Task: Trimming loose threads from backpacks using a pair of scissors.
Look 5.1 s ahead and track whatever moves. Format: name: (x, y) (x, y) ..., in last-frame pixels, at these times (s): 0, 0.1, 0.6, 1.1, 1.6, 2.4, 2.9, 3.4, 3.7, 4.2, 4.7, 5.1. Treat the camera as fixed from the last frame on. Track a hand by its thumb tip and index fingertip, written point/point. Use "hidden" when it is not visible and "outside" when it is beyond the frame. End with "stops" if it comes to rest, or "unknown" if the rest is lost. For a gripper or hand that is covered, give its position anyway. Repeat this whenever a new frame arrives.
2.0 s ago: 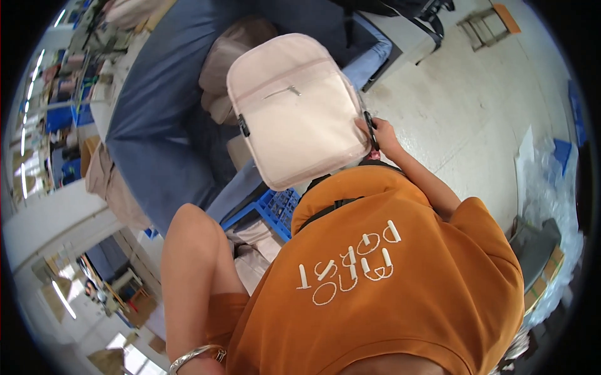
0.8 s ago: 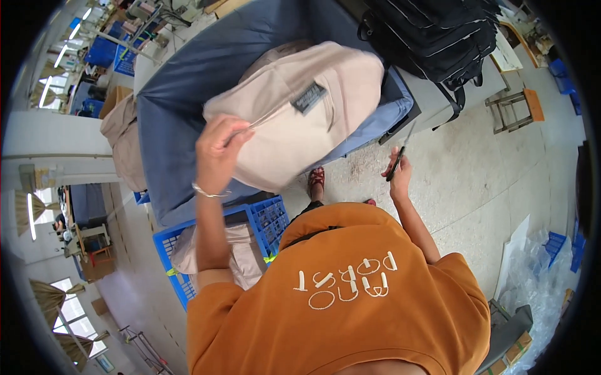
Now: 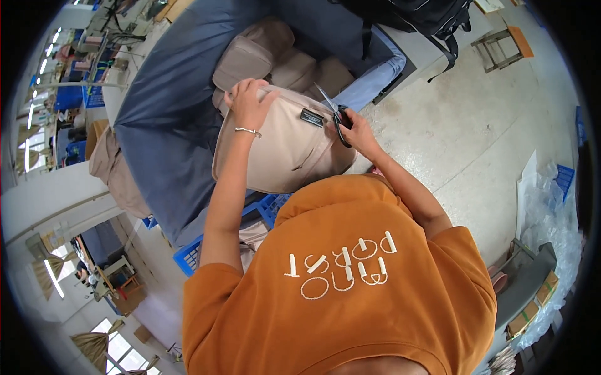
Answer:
black-handled scissors: (336, 114) (333, 116) (330, 121) (330, 122) (322, 117) (319, 114) (313, 111) (315, 112) (317, 109) (349, 121) (406, 142) (396, 144)
pale pink backpack: (285, 139) (282, 140) (277, 139) (277, 138) (277, 136) (274, 135) (275, 134) (274, 132) (275, 135) (262, 139) (295, 134) (308, 132)
right hand: (332, 123)/(343, 121) (330, 126)/(344, 123) (327, 134)/(343, 123) (328, 134)/(344, 127) (321, 131)/(339, 121) (319, 128)/(337, 114) (310, 125)/(330, 114) (311, 122)/(328, 114) (308, 120)/(330, 114) (338, 135)/(357, 130) (402, 141)/(389, 152) (384, 147)/(382, 149)

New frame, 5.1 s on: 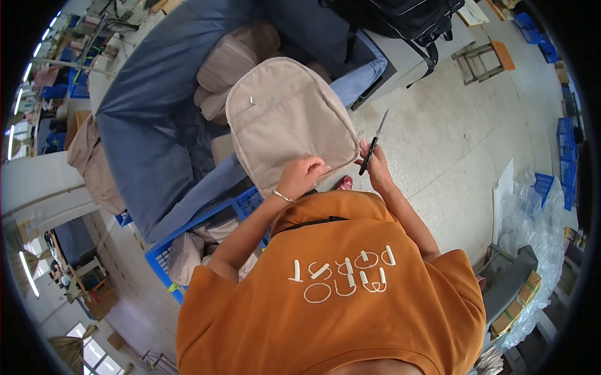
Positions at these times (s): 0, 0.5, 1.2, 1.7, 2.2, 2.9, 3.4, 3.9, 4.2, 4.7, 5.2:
black-handled scissors: (375, 141) (376, 142) (348, 125) (348, 127) (344, 122) (339, 114) (357, 125) (372, 120) (371, 119) (327, 119) (311, 113)
pale pink backpack: (289, 125) (292, 129) (288, 127) (288, 126) (288, 125) (287, 126) (287, 128) (258, 123) (252, 141) (261, 129) (255, 127)
left hand: (322, 165)/(319, 160) (319, 93)/(318, 91) (321, 93)/(318, 92) (317, 89)/(316, 87) (317, 90)/(318, 88) (311, 82)/(317, 71) (252, 169)/(251, 169) (218, 144)/(215, 143) (247, 97)/(245, 95) (267, 81)/(265, 79) (266, 83)/(264, 79)
right hand: (363, 142)/(361, 146) (367, 141)/(365, 150) (339, 137)/(363, 133) (339, 138)/(361, 139) (334, 133)/(357, 134) (330, 126)/(351, 130) (345, 125)/(356, 136) (365, 117)/(362, 127) (353, 114)/(356, 110) (322, 128)/(334, 126) (307, 123)/(325, 116)

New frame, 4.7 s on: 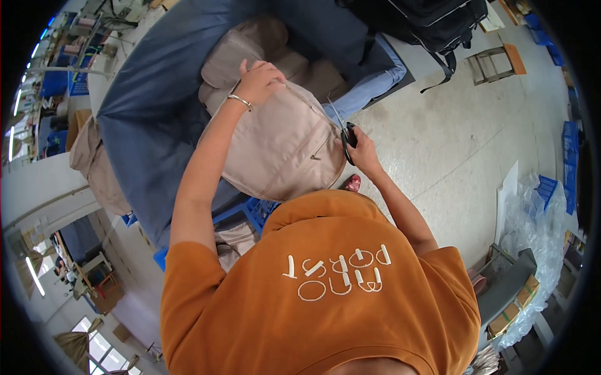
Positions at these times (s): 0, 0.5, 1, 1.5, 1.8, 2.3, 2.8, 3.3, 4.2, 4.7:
black-handled scissors: (344, 129) (327, 122) (325, 123) (322, 116) (322, 119) (332, 116) (350, 127) (365, 129) (368, 69) (368, 78)
pale pink backpack: (277, 141) (270, 141) (270, 141) (271, 140) (270, 140) (274, 134) (277, 137) (218, 213) (237, 253) (237, 253)
pale pink backpack: hidden hidden hidden hidden hidden hidden hidden (263, 118) (263, 118) (284, 119)
left hand: (281, 88)/(279, 85) (280, 90)/(279, 86) (282, 89)/(280, 88) (287, 91)/(284, 89) (287, 91)/(287, 90) (229, 97)/(219, 85) (261, 175)/(262, 172) (218, 251)/(218, 242) (231, 128)/(233, 128) (261, 115)/(260, 113)
right hand: (338, 139)/(350, 135) (324, 134)/(341, 125) (319, 137)/(340, 132) (320, 129)/(338, 122) (318, 132)/(338, 128) (324, 127)/(342, 129) (341, 119)/(349, 129) (355, 126)/(358, 139) (356, 75)/(372, 76) (361, 88)/(368, 83)

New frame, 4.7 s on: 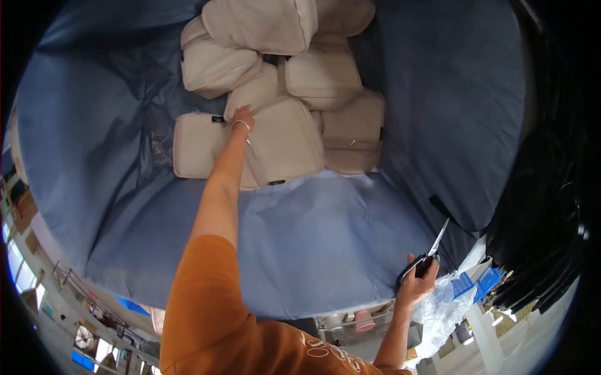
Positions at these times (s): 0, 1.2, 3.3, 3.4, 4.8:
black-handled scissors: (429, 256) (413, 371) (385, 314) (386, 313) (392, 305)
pale pink backpack: (281, 142) outside (366, 333) (366, 332) (359, 305)
left hand: (252, 114)/(252, 108) outside (429, 298)/(429, 291) (429, 297)/(429, 289) (359, 304)/(355, 296)
right hand: (413, 255)/(424, 261) (393, 374)/(411, 369) (377, 322)/(384, 314) (377, 321)/(384, 314) (382, 312)/(387, 307)

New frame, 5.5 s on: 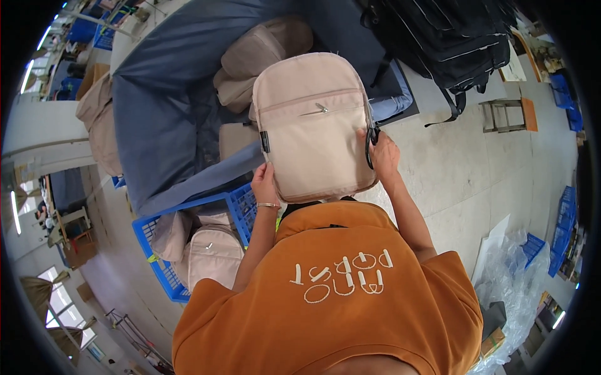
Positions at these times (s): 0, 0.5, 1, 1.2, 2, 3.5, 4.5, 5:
black-handled scissors: (371, 133) (391, 132) (383, 132) (381, 117) (363, 130) (350, 106) (409, 161) (395, 183)
pale pink backpack: (315, 128) (307, 109) (305, 122) (312, 126) (311, 134) (299, 128) (290, 102) (317, 142)
left hand: (270, 164)/(270, 161) (243, 131)/(243, 130) (309, 77)/(306, 75) (320, 80)/(315, 78) (327, 92)/(325, 93) (291, 80)/(293, 76) (228, 111)/(216, 99) (342, 195)/(343, 188)
right hand: (360, 132)/(376, 145) (382, 126)/(378, 142) (370, 138)/(392, 135) (370, 127)/(394, 119) (356, 138)/(375, 136) (340, 114)/(354, 116) (401, 158)/(395, 167) (384, 186)/(395, 188)

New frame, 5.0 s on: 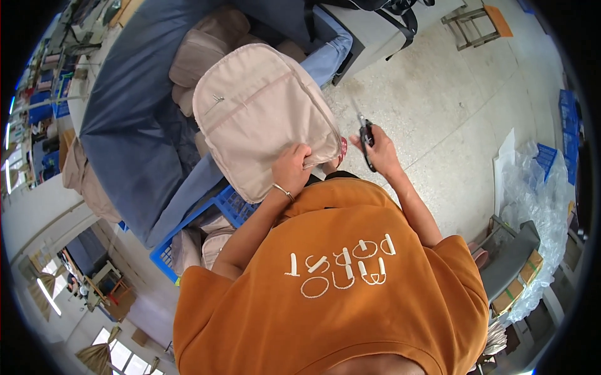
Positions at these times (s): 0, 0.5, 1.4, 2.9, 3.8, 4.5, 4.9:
black-handled scissors: (364, 131) (329, 115) (329, 118) (335, 108) (339, 78) (273, 98) (256, 104)
pale pink backpack: (265, 120) (264, 120) (264, 118) (267, 118) (201, 121) (218, 142) (210, 147)
left hand: (311, 163)/(308, 156) (311, 162)/(310, 156) (315, 165)/(313, 155) (315, 165)/(310, 156) (173, 158)/(167, 157) (205, 102)/(206, 103) (203, 103)/(204, 104)
right hand: (352, 138)/(367, 136) (321, 132)/(348, 121) (324, 130)/(346, 126) (327, 111)/(344, 114) (326, 84)/(332, 90) (268, 112)/(283, 103) (257, 120)/(267, 98)

